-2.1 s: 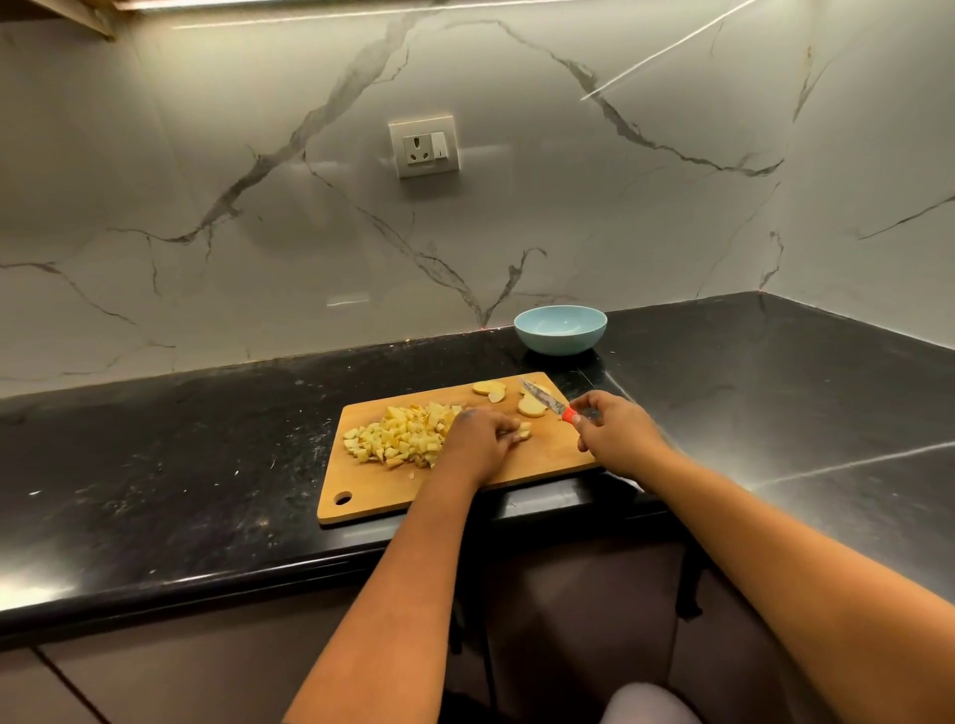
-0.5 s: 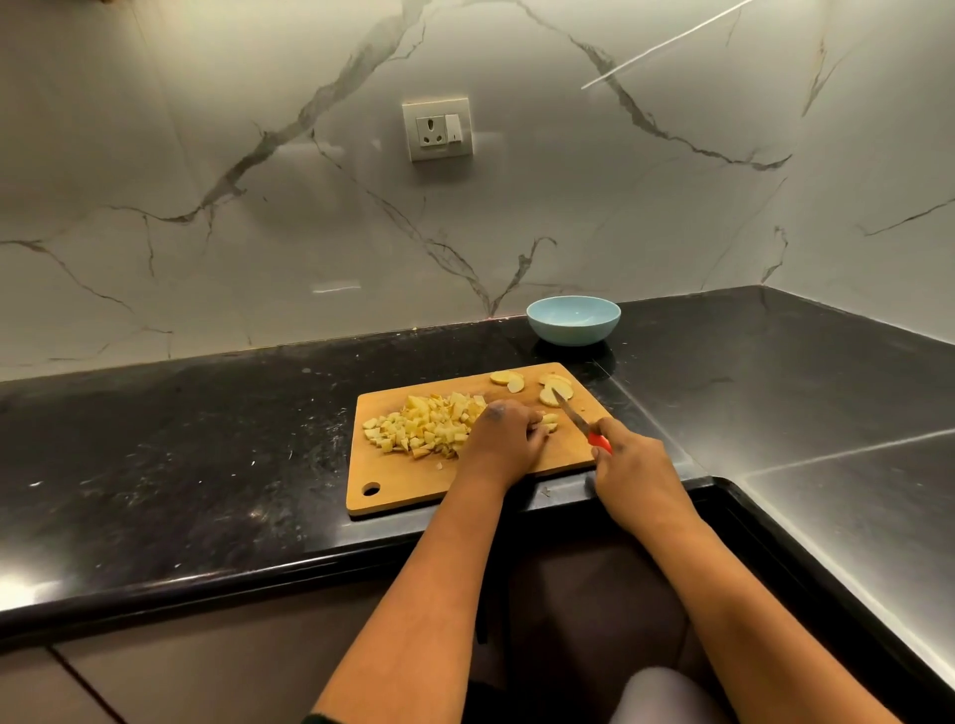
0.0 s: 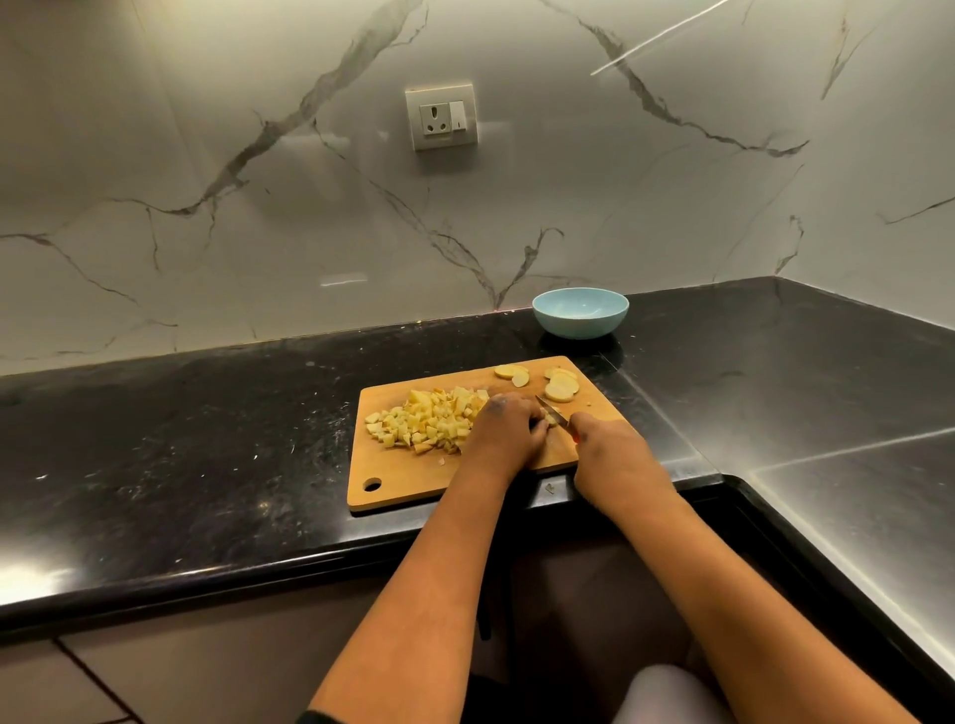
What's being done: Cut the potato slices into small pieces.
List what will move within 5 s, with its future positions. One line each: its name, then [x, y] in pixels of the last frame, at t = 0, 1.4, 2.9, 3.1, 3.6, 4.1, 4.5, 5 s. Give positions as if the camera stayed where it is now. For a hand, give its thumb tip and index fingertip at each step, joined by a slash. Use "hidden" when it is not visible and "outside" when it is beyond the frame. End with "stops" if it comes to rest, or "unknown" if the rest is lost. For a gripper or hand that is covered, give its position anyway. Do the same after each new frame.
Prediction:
small knife with red and white handle: [566, 424] [566, 436] [592, 442] [612, 404] [607, 380] [596, 375] stops
left hand: [544, 412]/[541, 408] [533, 426]/[538, 427] [557, 437]/[543, 391] [509, 404]/[511, 386] [572, 405]/[559, 395] [489, 371]/[486, 367] [550, 384]/[555, 362] [571, 410]/[551, 403]
right hand: [593, 448]/[571, 434] [598, 460]/[573, 445] [600, 442]/[593, 442] [632, 406]/[619, 404] [613, 384]/[606, 380] [605, 385]/[600, 375] stops

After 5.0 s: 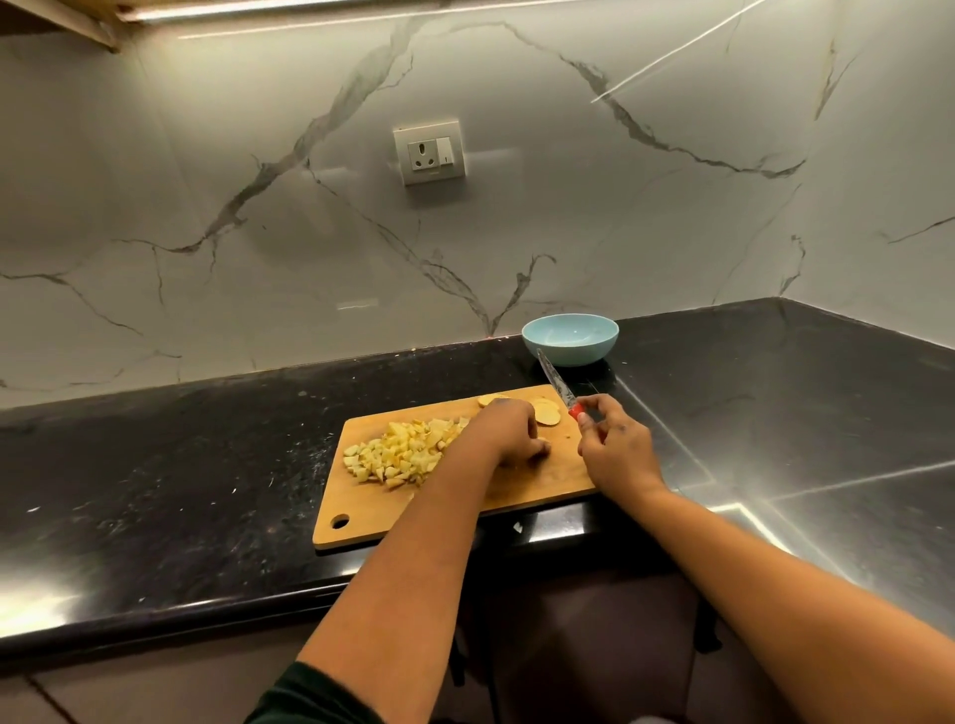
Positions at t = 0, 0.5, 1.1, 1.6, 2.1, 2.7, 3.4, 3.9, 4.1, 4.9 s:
small knife with red and white handle: [571, 403] [568, 411] [563, 457] [541, 462] [540, 460] [530, 456] [585, 438] [580, 420] [575, 439] [551, 451]
round potato slice: [535, 440] [531, 461] [521, 453] [522, 452] [522, 452] [524, 454] [521, 452] [522, 445] hidden hidden
left hand: [549, 442]/[530, 435] [538, 457]/[528, 439] [504, 458]/[516, 448] [507, 462]/[522, 463] [508, 463]/[521, 459] [515, 461]/[523, 461] [533, 443]/[506, 429] [526, 447]/[535, 435] [528, 449]/[526, 418] [516, 439]/[517, 438]
right hand: [581, 414]/[576, 403] [576, 420]/[571, 410] [575, 470]/[569, 452] [569, 475]/[551, 470] [563, 473]/[547, 464] [554, 472]/[539, 464] [596, 445]/[588, 431] [592, 428]/[582, 416] [588, 448]/[580, 438] [579, 476]/[557, 450]

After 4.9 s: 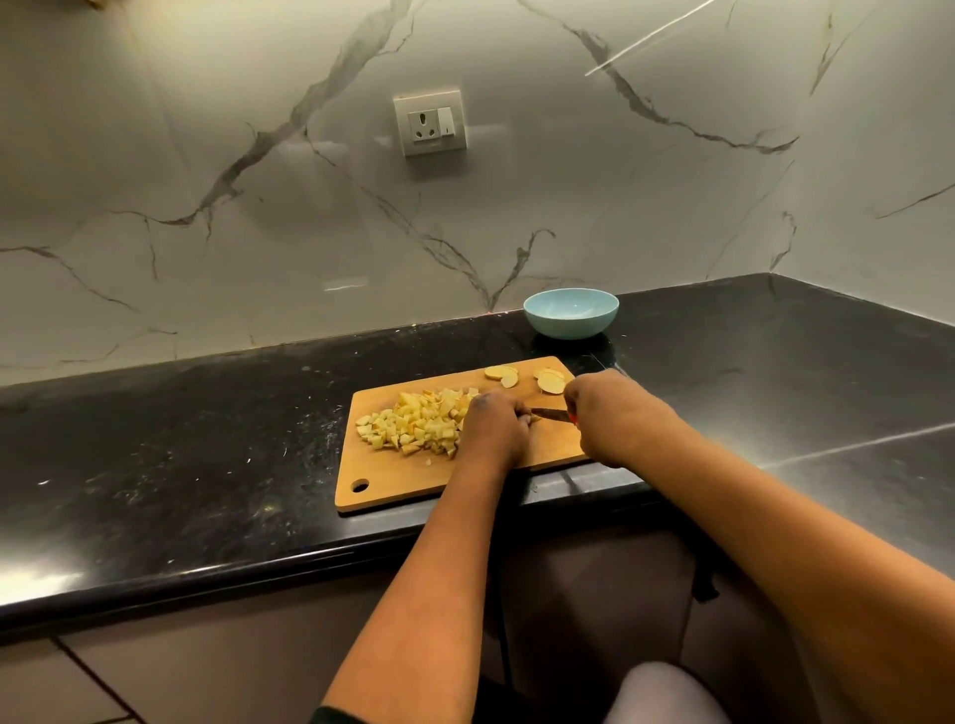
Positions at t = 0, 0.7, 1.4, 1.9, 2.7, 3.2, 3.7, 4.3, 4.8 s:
small knife with red and white handle: [564, 415] [562, 418] [579, 396] [591, 387] [588, 384] [588, 385] [571, 399] [571, 414] [567, 417]
round potato slice: [552, 384] [552, 384] [552, 384] [552, 384] [556, 384] [543, 399] [539, 415] stops
left hand: [526, 407]/[526, 406] [512, 413]/[514, 388] [542, 411]/[523, 387] [511, 397]/[512, 391] [563, 378]/[532, 364] [544, 389]/[534, 383] [539, 418]/[533, 410] [525, 414]/[536, 411] [523, 417]/[538, 411]
right hand: [591, 438]/[569, 414] [579, 429]/[565, 414] [587, 398]/[587, 391] [595, 397]/[598, 389] [593, 383]/[593, 383] [596, 386]/[595, 383] [581, 405]/[575, 387] [590, 422]/[573, 411] [594, 436]/[574, 411]

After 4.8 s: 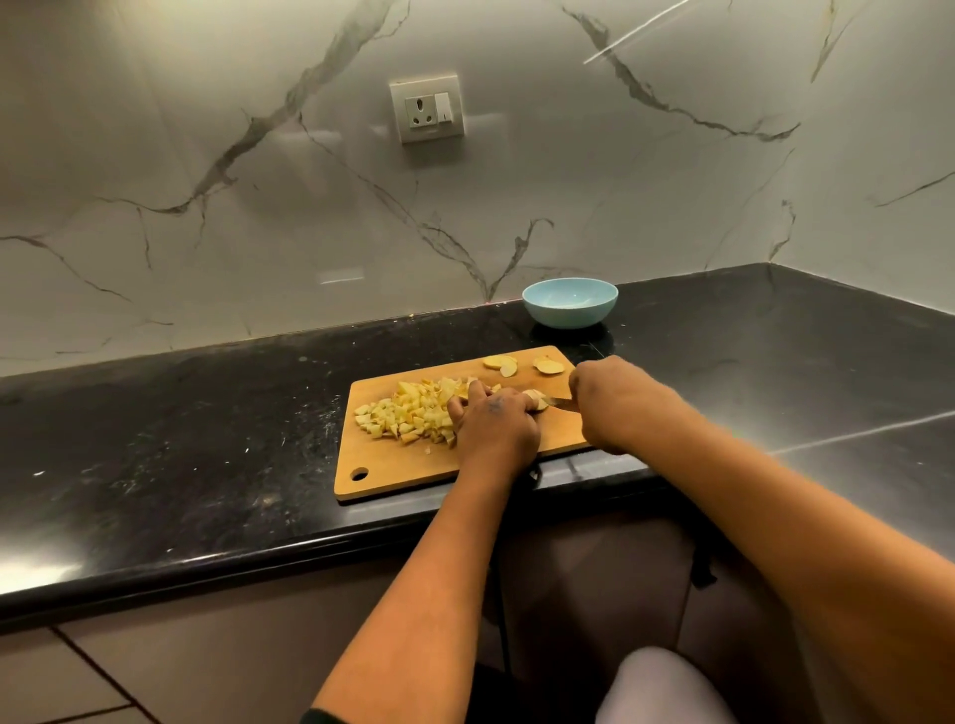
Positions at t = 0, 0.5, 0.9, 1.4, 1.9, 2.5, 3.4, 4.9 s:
small knife with red and white handle: [567, 405] [574, 388] [559, 404] [581, 385] [566, 403] [578, 408] [615, 372] [612, 376]
round potato slice: [536, 400] [534, 400] [535, 402] [532, 403] [534, 403] [535, 396] [586, 405] [553, 400]
left hand: [523, 405]/[537, 400] [519, 407]/[530, 399] [521, 405]/[532, 407] [514, 404]/[524, 391] [517, 405]/[528, 400] [520, 408]/[526, 409] [588, 404]/[572, 398] [556, 401]/[543, 397]
right hand: [595, 423]/[574, 399] [591, 401]/[571, 384] [587, 423]/[565, 408] [597, 398]/[578, 377] [584, 415]/[565, 395] [606, 416]/[581, 396] [632, 378]/[620, 362] [627, 379]/[621, 368]

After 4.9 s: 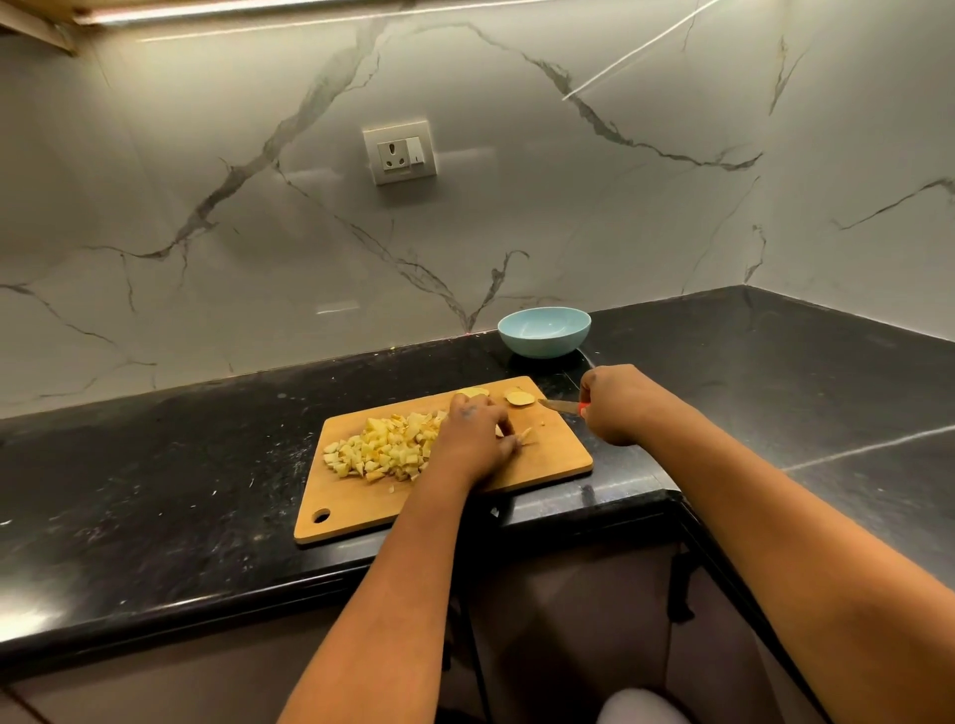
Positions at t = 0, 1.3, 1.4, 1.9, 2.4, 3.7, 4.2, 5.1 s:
small knife with red and white handle: [575, 408] [572, 413] [572, 412] [574, 411] [576, 411] [565, 413] [543, 429] [534, 436]
left hand: [521, 434]/[510, 430] [510, 436]/[501, 426] [506, 435]/[505, 425] [526, 436]/[527, 427] [523, 437]/[510, 445] [506, 427]/[514, 410] [510, 418]/[505, 416] [510, 422]/[512, 403]
right hand: [589, 411]/[584, 400] [586, 416]/[580, 402] [585, 417]/[579, 403] [587, 412]/[582, 403] [591, 413]/[587, 407] [585, 419]/[576, 408] [565, 451]/[558, 430] [554, 460]/[544, 437]

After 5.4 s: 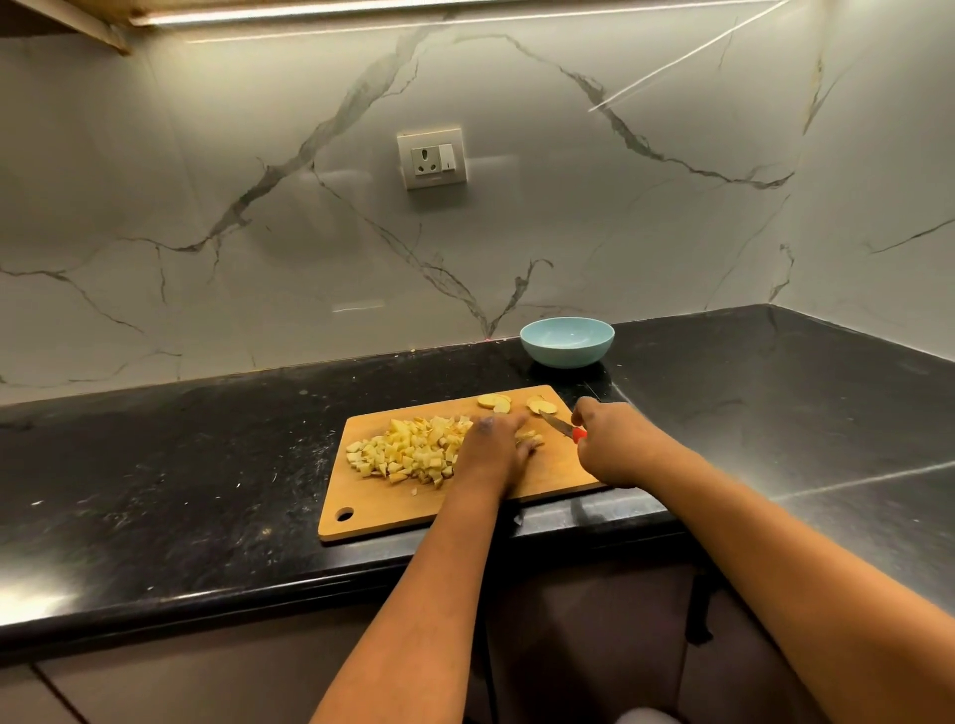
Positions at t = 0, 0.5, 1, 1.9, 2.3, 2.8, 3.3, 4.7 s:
small knife with red and white handle: [570, 430] [538, 439] [564, 436] [564, 441] [541, 453] [567, 459] [571, 413] [576, 411]
left hand: [534, 436]/[523, 409] [529, 434]/[526, 431] [520, 433]/[523, 419] [512, 432]/[513, 418] [509, 430]/[510, 419] [509, 431]/[510, 417] [523, 410]/[507, 386] [510, 404]/[496, 391]
right hand: [584, 443]/[574, 419] [561, 471]/[546, 455] [573, 444]/[568, 430] [579, 454]/[566, 433] [554, 475]/[542, 455] [578, 463]/[562, 451] [578, 416]/[578, 416] [579, 411]/[579, 411]

